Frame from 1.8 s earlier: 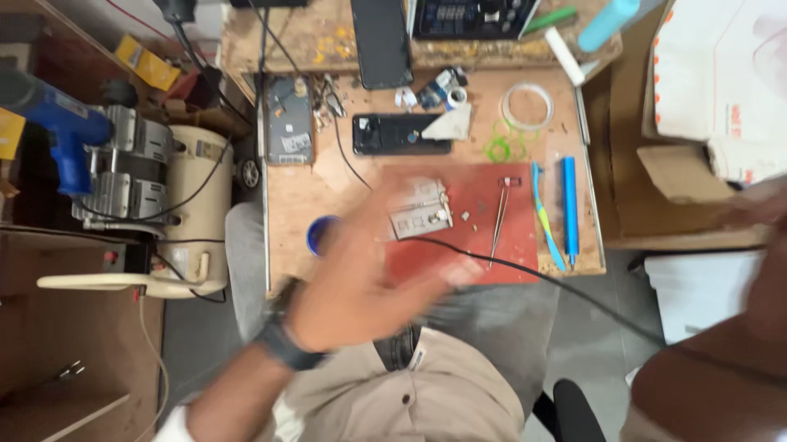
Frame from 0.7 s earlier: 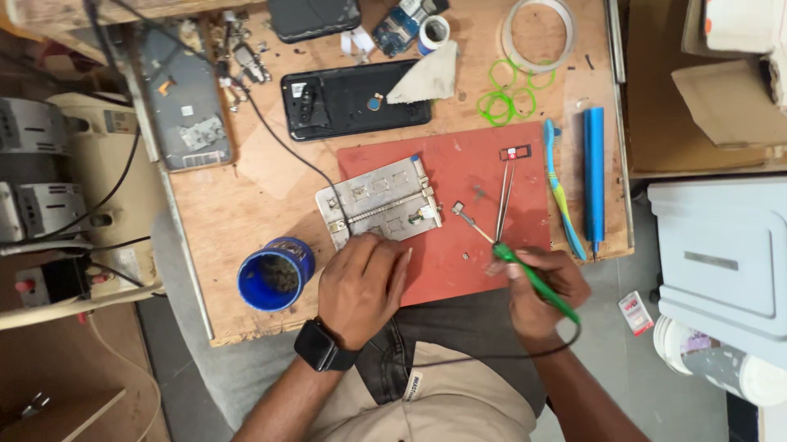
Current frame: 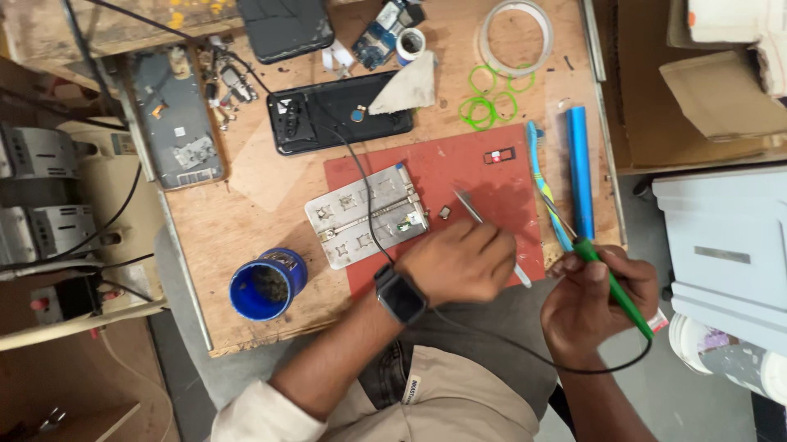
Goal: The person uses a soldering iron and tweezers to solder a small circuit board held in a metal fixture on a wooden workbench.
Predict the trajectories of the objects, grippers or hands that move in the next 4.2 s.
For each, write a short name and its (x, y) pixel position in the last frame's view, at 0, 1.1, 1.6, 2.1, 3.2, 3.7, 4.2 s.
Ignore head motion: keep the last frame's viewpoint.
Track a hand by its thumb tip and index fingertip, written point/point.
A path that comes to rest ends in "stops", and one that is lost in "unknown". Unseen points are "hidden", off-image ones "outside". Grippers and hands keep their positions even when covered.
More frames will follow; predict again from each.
green-handled soldering iron: (594, 263) (471, 270) (465, 268) (470, 275) (517, 254) (513, 256) (468, 281)
metal tweezers: (491, 235) (364, 292) (357, 300) (358, 309) (343, 318) (340, 320) (359, 319)
left hand: (493, 258)/(489, 254) (349, 278)/(344, 276) (346, 274)/(335, 268) (348, 275)/(338, 271) (346, 284)/(340, 274) (341, 287)/(335, 277) (350, 282)/(340, 274)
right hand: (601, 265)/(602, 264) (465, 266)/(473, 263) (459, 268)/(471, 261) (463, 273)/(473, 265) (518, 242)/(522, 250) (514, 249)/(519, 255) (461, 277)/(472, 272)

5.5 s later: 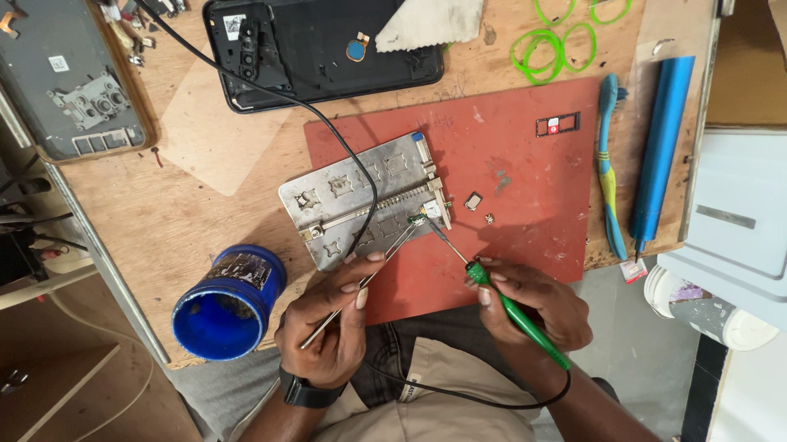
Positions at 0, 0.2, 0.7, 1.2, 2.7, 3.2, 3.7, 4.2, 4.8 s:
metal tweezers: (359, 286) (359, 287) (360, 287) (363, 288) (370, 290) (377, 292) (381, 294) (381, 296) (387, 299)
left hand: (360, 292)/(349, 289) (361, 293)/(350, 290) (361, 293)/(359, 288) (366, 288)/(354, 287) (371, 291)/(363, 289) (382, 294)/(368, 292) (389, 293)/(372, 293) (387, 296)/(376, 291) (388, 293)/(378, 296)
right hand: (485, 277)/(500, 276) (484, 277)/(498, 275) (482, 278)/(498, 277) (473, 283)/(487, 281) stops

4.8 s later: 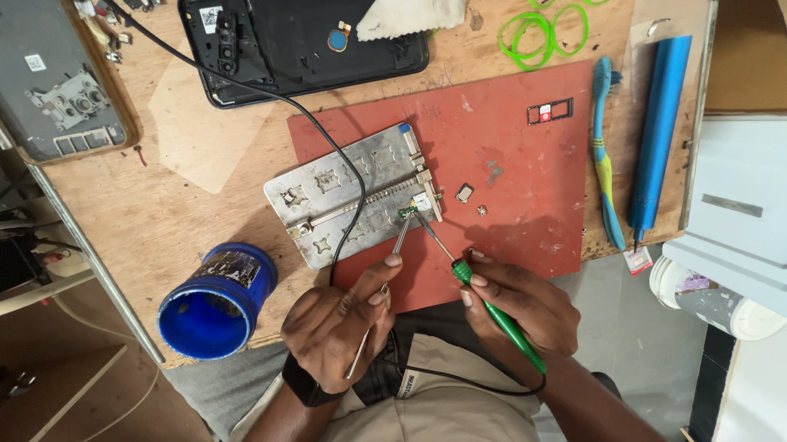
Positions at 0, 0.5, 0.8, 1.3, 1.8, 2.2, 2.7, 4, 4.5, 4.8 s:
green-handled soldering iron: (477, 289) (557, 263) (548, 260) (518, 293) (486, 289) stops
metal tweezers: (380, 296) (377, 297) (372, 297) (373, 298) (369, 296) (368, 295) (370, 296) (316, 339) (329, 354) (349, 292)
left hand: (382, 289)/(370, 292) (380, 291)/(367, 289) (380, 289)/(360, 289) (380, 298)/(358, 298) (379, 292)/(359, 292) (377, 292)/(359, 290) (380, 294)/(361, 291) (351, 320)/(334, 317) (365, 283)/(363, 280) (381, 249)/(372, 261)
right hand: (465, 281)/(477, 274) (553, 253)/(560, 256) (548, 247)/(554, 248) (518, 284)/(534, 281) (478, 279)/(492, 277) (475, 278)/(491, 276) stops

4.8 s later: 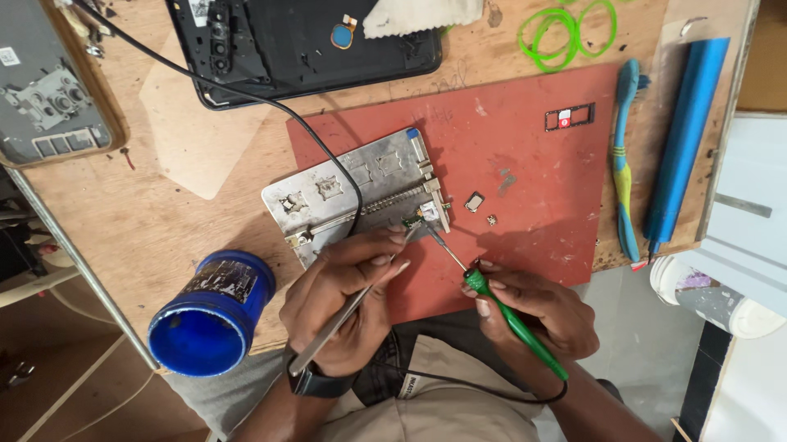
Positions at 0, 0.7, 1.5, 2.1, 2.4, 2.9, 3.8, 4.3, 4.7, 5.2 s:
metal tweezers: (352, 303) (345, 295) (346, 293) (347, 293) (348, 292) (354, 295) (362, 297) stops
left hand: (387, 257)/(377, 270) (391, 251)/(370, 265) (388, 251)/(370, 263) (390, 250)/(370, 262) (390, 248)/(371, 264) (392, 244)/(370, 270) (398, 239)/(381, 267) stops

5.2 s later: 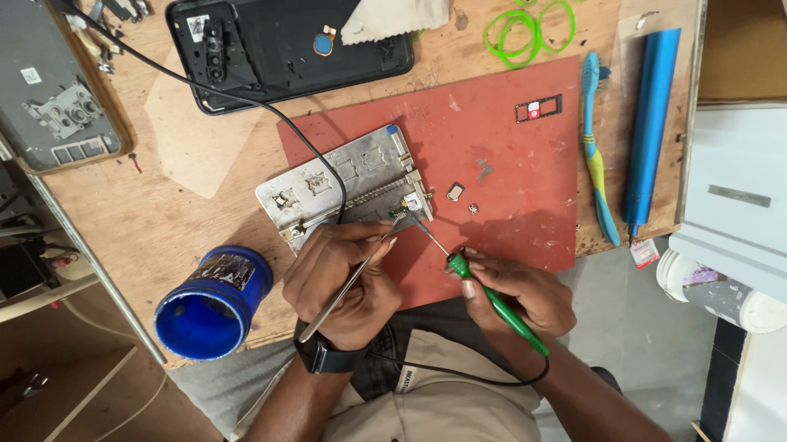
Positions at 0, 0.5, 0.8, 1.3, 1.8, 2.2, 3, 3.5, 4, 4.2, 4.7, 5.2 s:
metal tweezers: (352, 280) (335, 284) (340, 281) stops
left hand: (384, 229)/(368, 253) (370, 235)/(352, 258) (381, 233)/(359, 258) (378, 231)/(357, 255) (379, 230)/(361, 256) (379, 231)/(362, 260) (379, 232)/(366, 257) (381, 232)/(363, 259) (381, 232)/(363, 258) (377, 236)/(358, 258) stops

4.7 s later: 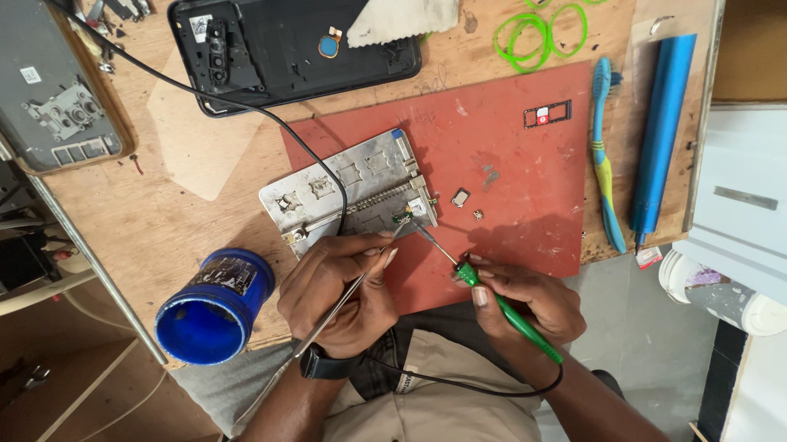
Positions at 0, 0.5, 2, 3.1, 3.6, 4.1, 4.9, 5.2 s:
green-handled soldering iron: (483, 289) (482, 289) (477, 291) (581, 287) (508, 223) (514, 228) (474, 240) (477, 240)
metal tweezers: (352, 290) (350, 290) (341, 283) (350, 304) (381, 265) (358, 265) (347, 262) (332, 257)
metal circuit board fixture: (347, 199) (347, 199) (347, 199) (347, 199) (348, 226) (346, 224) stops
small green circuit board: (411, 211) (411, 211) (411, 211) (411, 211) (411, 211) (411, 211) (410, 228) (403, 238)
left hand: (386, 239)/(367, 268) (388, 238)/(363, 269) (379, 241)/(361, 259) (391, 282)/(375, 280) (386, 287)/(374, 269) (378, 277)/(364, 255) (371, 266)/(361, 245) (359, 265)/(354, 248)
right hand: (476, 278)/(489, 282) (476, 278)/(489, 280) (469, 282)/(483, 280) (563, 313)/(565, 270) (428, 255)/(457, 229) (421, 260)/(456, 249) (428, 245)/(445, 270) (418, 258)/(438, 277)

